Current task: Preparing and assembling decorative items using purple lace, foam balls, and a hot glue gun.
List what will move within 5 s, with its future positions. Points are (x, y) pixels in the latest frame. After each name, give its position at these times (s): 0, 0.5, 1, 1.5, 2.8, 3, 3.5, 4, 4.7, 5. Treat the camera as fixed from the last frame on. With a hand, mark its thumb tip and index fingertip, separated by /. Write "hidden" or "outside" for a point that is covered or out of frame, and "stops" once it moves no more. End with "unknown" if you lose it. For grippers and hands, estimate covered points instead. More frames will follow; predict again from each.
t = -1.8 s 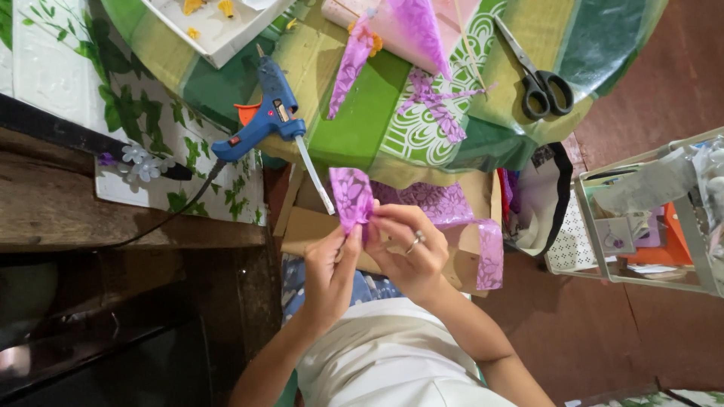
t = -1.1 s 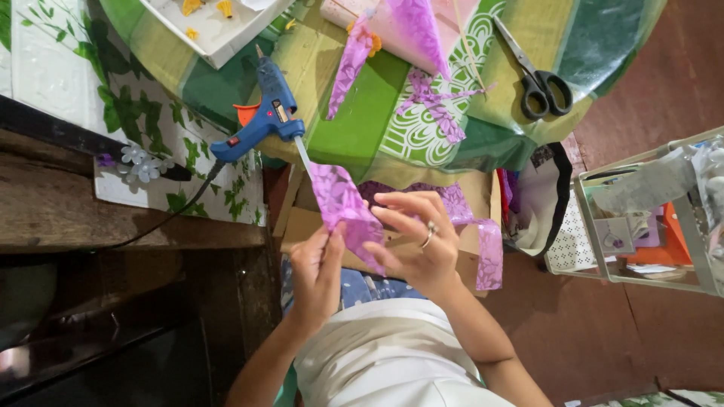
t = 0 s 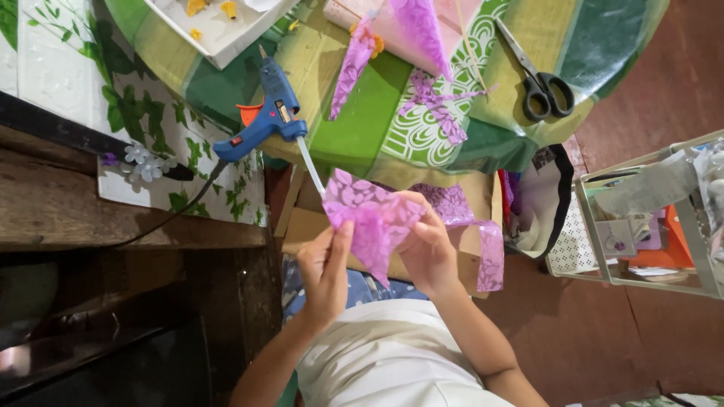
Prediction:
purple floral lace piece: (368, 218) (327, 190) (335, 192) (334, 199) (338, 200) (334, 201) (331, 195) (323, 206) (298, 206) (300, 209)
left hand: (346, 227)/(349, 266) (316, 208)/(339, 214) (334, 230)/(323, 194) (338, 236)/(329, 193) (362, 229)/(346, 194) (360, 229)/(343, 202) (358, 223)/(342, 199) (341, 219)/(336, 209) (322, 215)/(324, 207) (324, 213)/(330, 210)
right hand: (416, 223)/(396, 195) (374, 245)/(383, 240) (356, 235)/(361, 216) (363, 236)/(365, 209) (372, 225)/(374, 219) (378, 226)/(372, 220) (376, 228)/(367, 217) (385, 226)/(364, 224) (348, 236)/(353, 225) (354, 235)/(365, 227)

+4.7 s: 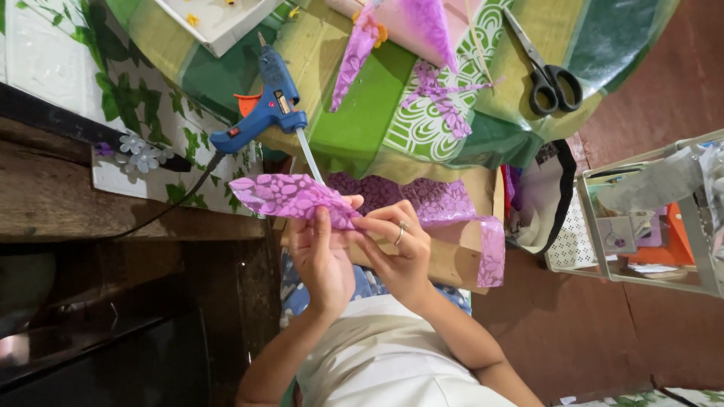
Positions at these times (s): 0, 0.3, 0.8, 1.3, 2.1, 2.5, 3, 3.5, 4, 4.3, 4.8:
purple floral lace piece: (297, 199) (300, 202) (304, 202) (296, 202) (362, 190) (365, 192) (363, 184) (349, 192) (372, 193) (375, 183) (373, 198)
left hand: (323, 209)/(325, 201) (325, 207)/(331, 204) (324, 213)/(330, 194) (307, 216)/(322, 190) (380, 231)/(384, 203) (383, 219)/(381, 219) (380, 216)/(379, 219) (382, 225)/(382, 223) (377, 216)/(384, 224) (377, 226)/(383, 225) (373, 224)/(375, 240)
right hand: (349, 231)/(354, 219) (355, 230)/(367, 222) (355, 228)/(370, 214) (352, 231)/(349, 233) (343, 224)/(353, 192) (351, 181)/(358, 185) (349, 200)/(359, 193) (338, 218)/(342, 221) (360, 191)/(368, 183) (364, 205)/(371, 197) (359, 196)/(374, 198)

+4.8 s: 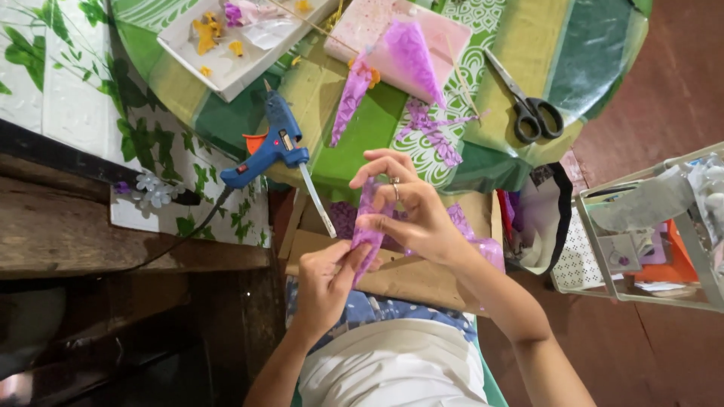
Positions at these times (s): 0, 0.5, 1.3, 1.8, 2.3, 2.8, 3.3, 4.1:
purple floral lace piece: (369, 226) (347, 220) (298, 237) (281, 244) (273, 242) (276, 248) (294, 235) (342, 253)
left hand: (369, 250)/(373, 266) (381, 249)/(377, 239) (319, 224)/(322, 246) (278, 237)/(312, 253) (281, 227)/(299, 254) (327, 248)/(308, 259) (353, 241)/(332, 260) (355, 258)/(346, 278)
right hand: (355, 224)/(369, 225) (332, 256)/(343, 234) (343, 269)/(340, 258) (340, 272)/(342, 261) (338, 281)/(341, 275) (336, 284)/(339, 269) (338, 283)/(346, 278) (349, 264)/(345, 274)

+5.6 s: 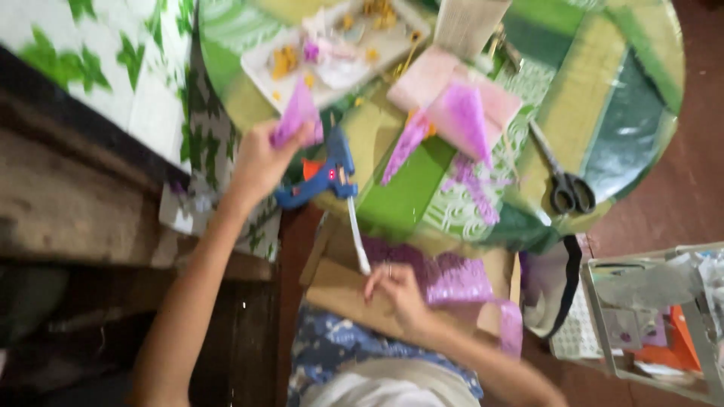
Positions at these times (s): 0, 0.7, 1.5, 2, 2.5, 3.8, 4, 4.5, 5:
purple floral lace piece: (297, 118) (311, 153) (326, 120) (329, 129) (324, 117) (300, 91) (296, 85) (180, 115) (237, 159)
blue hot glue gun: (330, 175) (338, 199) (363, 211) (367, 205) (363, 207) (360, 230) (357, 235) (371, 192) (346, 139)
left hand: (309, 128)/(309, 147) (323, 161)/(326, 187) (305, 125)/(328, 156) (321, 137)/(340, 159) (312, 125)/(336, 147) (288, 94)/(333, 122) (287, 89)/(327, 108) (149, 103)/(224, 150) unknown
right hand: (372, 277)/(367, 291) (337, 203)/(326, 191) (360, 221)/(337, 221) (364, 211)/(340, 230) (358, 213)/(344, 217) (348, 234)/(336, 249) (347, 245)/(337, 256) (349, 199)/(348, 193) (334, 145)/(337, 133)

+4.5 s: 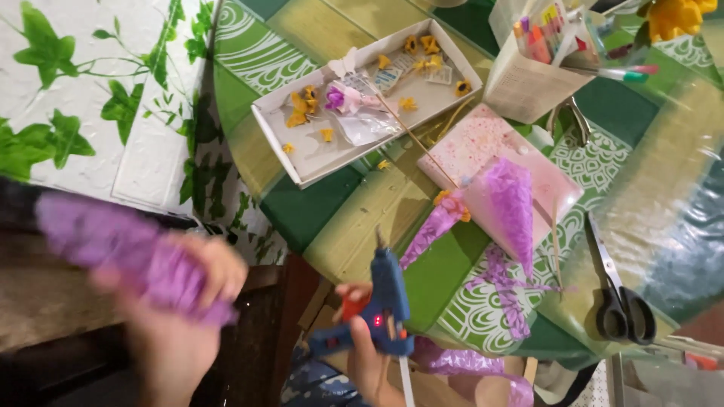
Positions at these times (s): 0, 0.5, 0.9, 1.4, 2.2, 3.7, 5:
purple floral lace piece: (141, 258) (221, 273) (261, 281) (263, 270) outside outside outside
blue hot glue gun: (379, 314) (360, 232) (354, 236) stops
right hand: (352, 317)/(354, 297) (344, 244)/(351, 212) (348, 289)/(368, 256) (353, 402)/(342, 377) outside outside outside

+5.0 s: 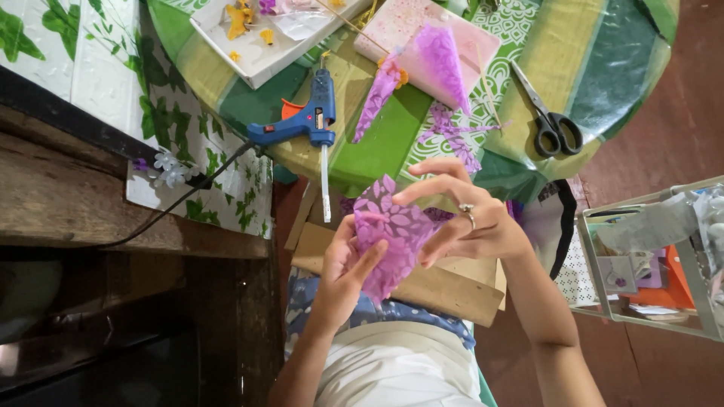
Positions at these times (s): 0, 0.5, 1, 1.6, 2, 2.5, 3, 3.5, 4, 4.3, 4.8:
purple floral lace piece: (390, 235) (374, 225) (364, 222) (364, 221) (375, 234) (368, 218) (374, 221) (376, 213) (369, 224) (367, 227) (344, 221)
left hand: (383, 243)/(386, 218) (370, 233)/(371, 223) (354, 236)/(359, 228) (367, 239)/(350, 205) (365, 240)/(388, 213) (364, 234)/(384, 213) (353, 245)/(388, 215) (383, 237)/(393, 230) (388, 244)/(405, 237) (387, 245)/(394, 243) (336, 215)/(370, 211)
right hand: (426, 265)/(422, 259) (390, 260)/(388, 249) (359, 259)/(345, 216) (369, 259)/(370, 250) (385, 251)/(378, 243) (376, 240)/(368, 233) (374, 231)/(362, 207) (373, 232)/(361, 208) (376, 245)/(353, 201) (385, 229)/(375, 220) (394, 235)/(391, 226)

